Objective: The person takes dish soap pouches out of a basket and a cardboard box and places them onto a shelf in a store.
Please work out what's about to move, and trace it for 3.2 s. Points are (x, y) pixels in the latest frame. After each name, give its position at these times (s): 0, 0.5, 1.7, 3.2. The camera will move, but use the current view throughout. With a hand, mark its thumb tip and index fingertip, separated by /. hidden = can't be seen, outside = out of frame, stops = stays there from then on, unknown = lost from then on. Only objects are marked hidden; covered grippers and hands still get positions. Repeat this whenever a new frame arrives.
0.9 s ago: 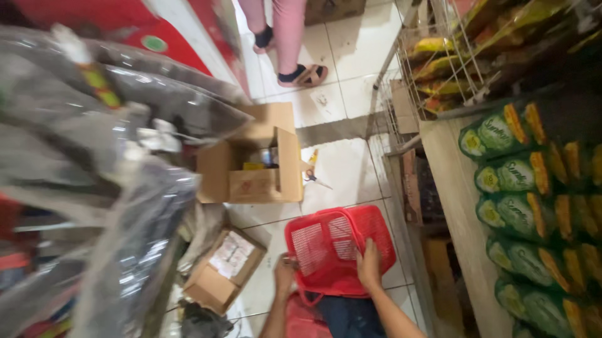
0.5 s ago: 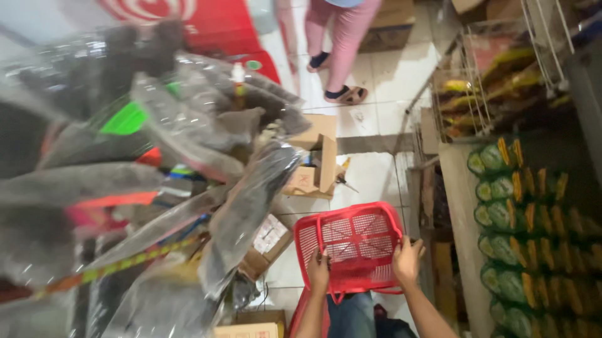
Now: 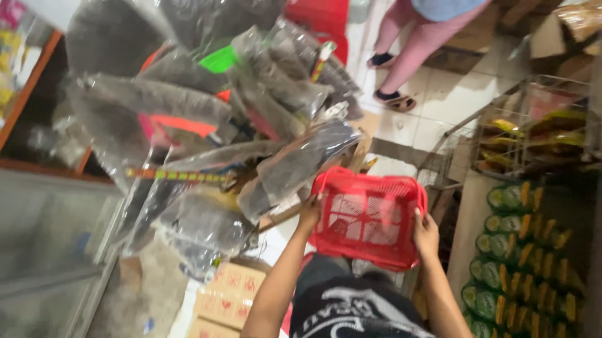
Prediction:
red plastic shopping basket: (368, 219) (335, 227) (328, 283) (252, 307)
left hand: (320, 196)/(325, 196) (295, 221)/(301, 227) (309, 297)/(312, 299) (255, 337)/(237, 337)
right hand: (418, 209)/(416, 216) (366, 206)/(364, 214) (344, 257)/(345, 258) (269, 289)/(265, 278)

